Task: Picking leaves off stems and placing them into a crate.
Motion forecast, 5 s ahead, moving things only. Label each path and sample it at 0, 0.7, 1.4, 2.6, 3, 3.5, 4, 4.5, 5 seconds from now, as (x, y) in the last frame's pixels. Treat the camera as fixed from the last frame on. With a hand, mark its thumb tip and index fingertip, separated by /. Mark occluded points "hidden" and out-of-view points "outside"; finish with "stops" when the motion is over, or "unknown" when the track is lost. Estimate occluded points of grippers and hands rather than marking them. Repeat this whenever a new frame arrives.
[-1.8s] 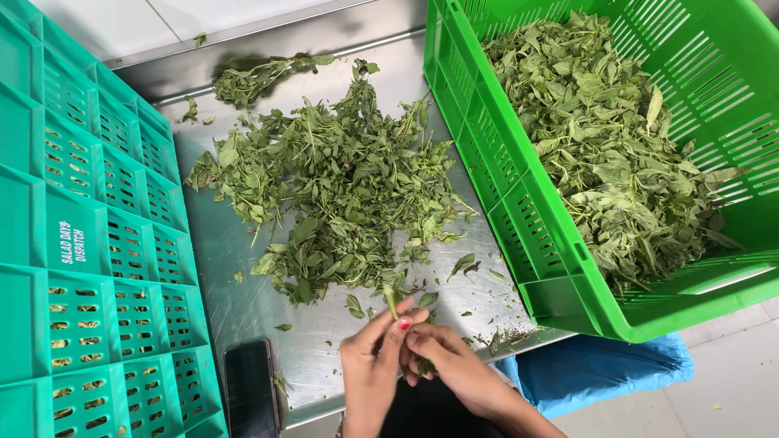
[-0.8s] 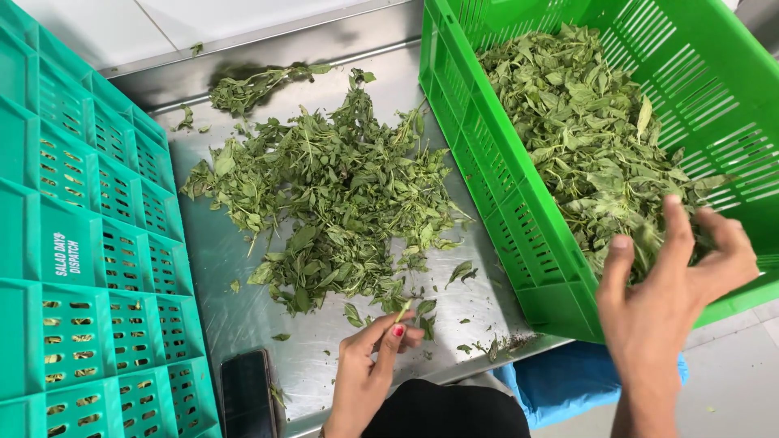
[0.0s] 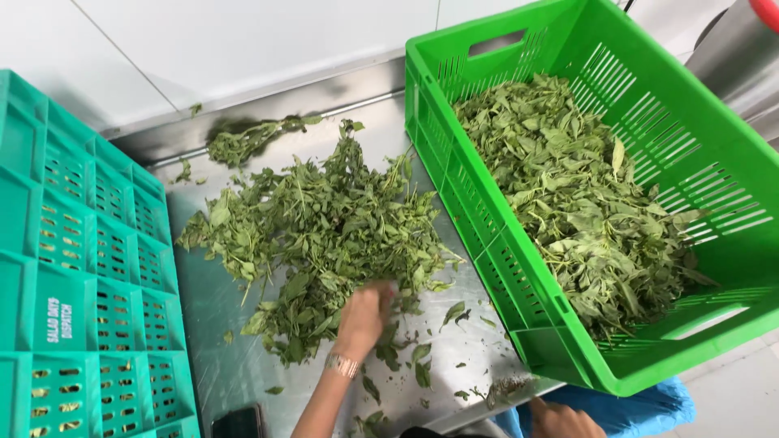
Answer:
small leafy herb sprig: (389, 304) (384, 288) (448, 323) (429, 362) (420, 365) (423, 386) (432, 400) (426, 398) (432, 395)
left hand: (382, 296)/(388, 287) (380, 292)/(389, 289) (386, 382)/(404, 362) (423, 389)/(416, 358) (421, 389)/(418, 370) (421, 384)/(413, 370) (434, 390)/(432, 381) (437, 395)/(413, 339) (434, 399)/(419, 343)
right hand: (544, 414)/(535, 392) (458, 377)/(455, 367) (468, 295)/(464, 301) (444, 331)/(423, 327) (435, 336)/(422, 338) (452, 380)/(446, 365) (446, 375)/(448, 367) (508, 387)/(486, 372) (449, 409)/(443, 385)

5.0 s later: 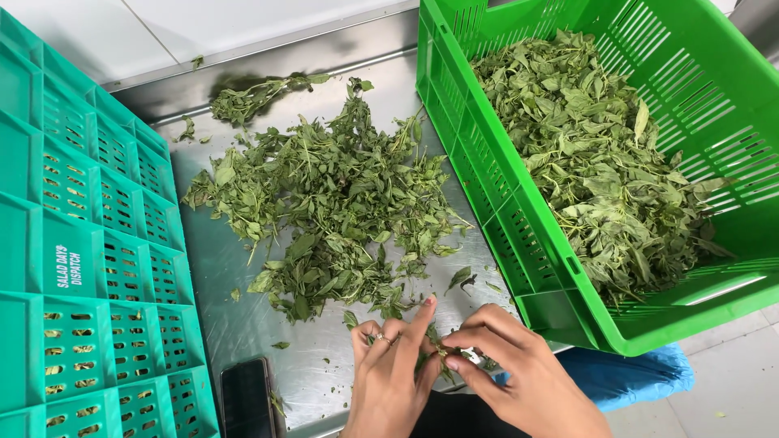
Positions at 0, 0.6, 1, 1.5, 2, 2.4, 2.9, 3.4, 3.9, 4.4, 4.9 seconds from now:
small leafy herb sprig: (438, 353) (468, 397) (466, 359) (421, 358) (400, 324) (412, 325) (411, 332) (415, 334) (381, 316) (412, 324) (433, 319)
left hand: (439, 358)/(427, 302) (463, 394)/(488, 342) (450, 373)/(496, 337) (401, 339)/(393, 299) (357, 304)/(347, 283) (359, 313)/(347, 295) (395, 322)/(375, 296) (405, 333)/(410, 321) (342, 306)/(343, 294) (363, 310)/(367, 300) (399, 329)/(412, 309)
right hand: (454, 366)/(450, 343) (473, 378)/(475, 374) (477, 327)/(458, 340) (492, 377)/(487, 367) (441, 357)/(441, 328) (458, 329)/(458, 302) (426, 339)/(422, 329) (433, 337)/(440, 311) (477, 392)/(465, 369) (451, 352)/(454, 321) (461, 314)/(458, 314)

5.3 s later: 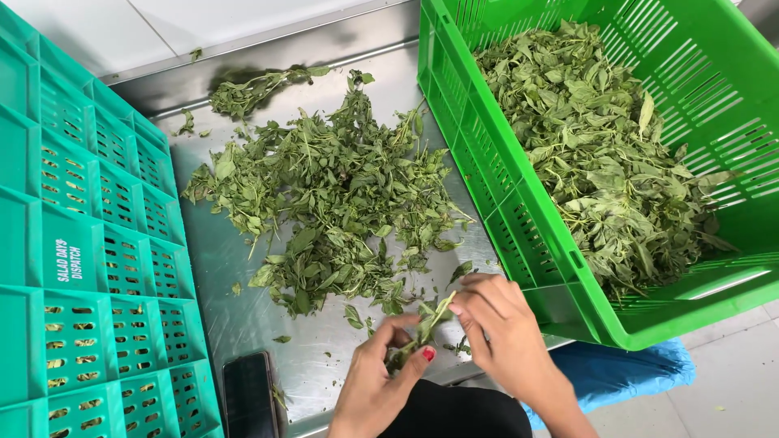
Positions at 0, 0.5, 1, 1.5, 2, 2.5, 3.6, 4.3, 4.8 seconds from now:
small leafy herb sprig: (420, 332) (413, 336) (414, 336) (425, 342) (404, 329) (423, 323) (428, 333) (425, 331) (418, 338)
left hand: (427, 354)/(418, 327) (391, 335)/(403, 320) (392, 333)/(405, 319) (414, 352)/(437, 344) (395, 333)/(413, 320) (417, 346)/(420, 307) (411, 355)/(419, 335) (410, 342)/(414, 327) (417, 346)/(422, 321)
right hand: (460, 313)/(456, 302) (465, 292)/(455, 286) (443, 309)/(434, 301) (455, 318)/(468, 317) (545, 271)/(536, 286) (496, 305)/(495, 278) (435, 341)/(440, 336) (431, 333)/(434, 340) (430, 355)/(416, 341)

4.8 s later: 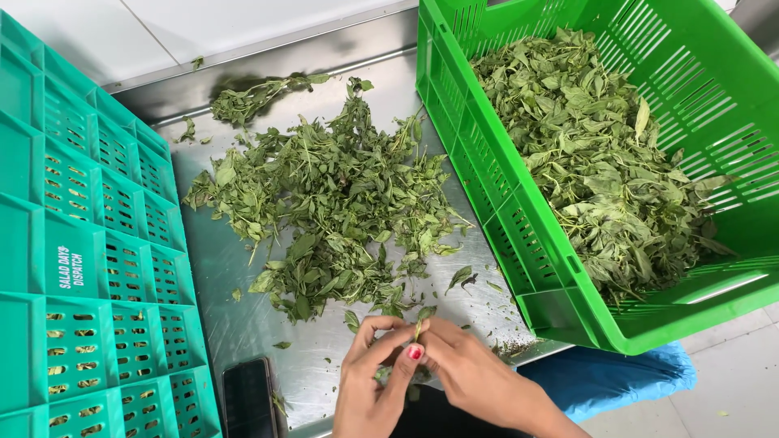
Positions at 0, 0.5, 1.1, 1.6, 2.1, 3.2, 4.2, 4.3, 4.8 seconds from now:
small leafy herb sprig: (416, 341) (407, 358) (420, 367) (414, 360) (408, 360) (406, 365) (357, 357) (360, 358) (382, 351)
left hand: (415, 349)/(420, 324) (401, 347)/(396, 351) (401, 383)/(415, 345) (406, 359)/(409, 351) (403, 355)/(404, 351) (410, 349)/(422, 350) (356, 321)/(371, 349) (359, 322)/(374, 360) (353, 317)/(372, 316)
right hand: (429, 357)/(415, 344) (429, 385)/(428, 370) (437, 387)/(432, 373) (427, 386)/(432, 375) (432, 389)/(433, 376) (460, 354)/(458, 372) (451, 356)/(457, 355) (515, 328)/(504, 325) (546, 278)/(547, 265)

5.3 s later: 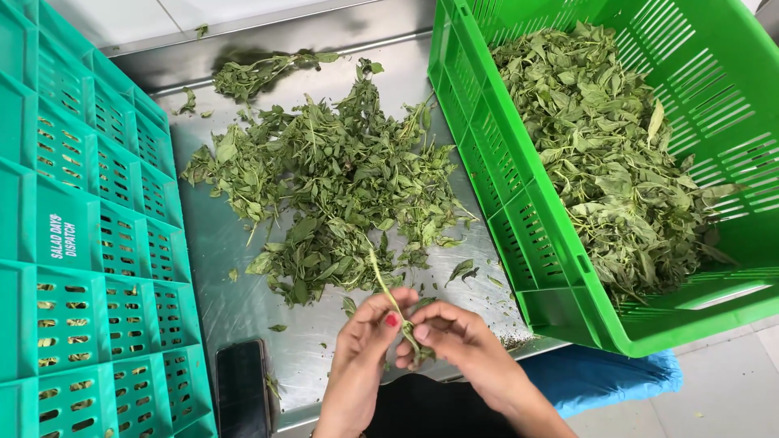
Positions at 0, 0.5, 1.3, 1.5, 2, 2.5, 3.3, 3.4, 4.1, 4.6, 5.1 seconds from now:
small leafy herb sprig: (399, 316) (403, 323) (396, 315) (395, 319) (425, 351) (388, 321) (411, 313) (422, 322) hidden hidden hidden
large branched herb sprig: hidden hidden hidden hidden hidden hidden hidden hidden (362, 213) (360, 201) (380, 193)
left hand: (395, 315)/(407, 298) (390, 311)/(405, 305) (405, 324)/(416, 317) (404, 325)/(418, 307) (413, 346)/(431, 332) (396, 332)/(418, 334) (400, 332)/(417, 316) (414, 333)/(434, 321) (378, 275)/(389, 267) (363, 203)/(361, 200) (343, 200)/(349, 189)
right hand: (418, 333)/(408, 331) (431, 325)/(412, 322) (423, 330)/(412, 333) (417, 340)/(413, 342) (427, 355)/(423, 352) (416, 361)/(407, 356) (635, 236)/(650, 203) (574, 265)/(590, 251) (565, 389)/(560, 372) (508, 381)/(511, 354) (448, 353)/(443, 339)

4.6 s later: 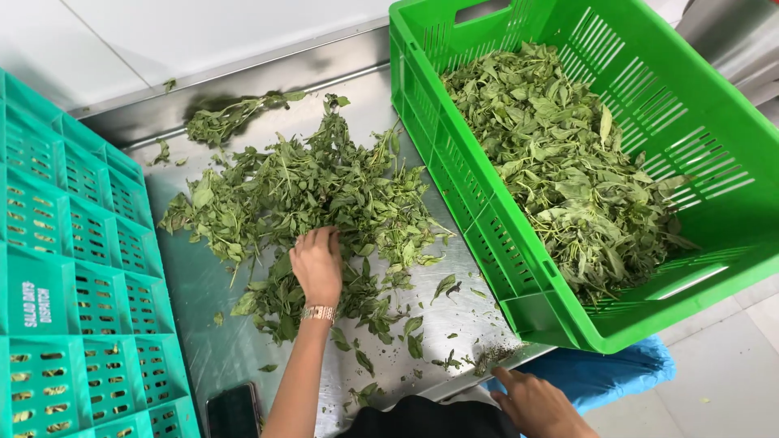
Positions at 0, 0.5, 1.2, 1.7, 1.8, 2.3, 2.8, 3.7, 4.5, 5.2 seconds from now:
large branched herb sprig: (331, 231) (344, 224) (400, 318) (370, 301) (360, 304) (374, 318) (370, 360) (369, 375) stops
left hand: (334, 233)/(332, 230) (308, 236)/(313, 224) (356, 318)/(355, 301) (362, 309)/(360, 297) (348, 302)/(345, 292) (357, 310)/(354, 308) (352, 324)/(369, 322) (361, 343)/(372, 343) (364, 327)/(366, 316) (383, 331)/(385, 325)
right hand: (496, 394)/(497, 366) (429, 375)/(424, 360) (403, 302)/(403, 288) (390, 341)/(393, 319) (389, 346)/(392, 333) (392, 330)/(400, 313) (423, 315)/(409, 300) (416, 269)/(405, 267) (394, 319)/(384, 322) (403, 317)/(424, 328)

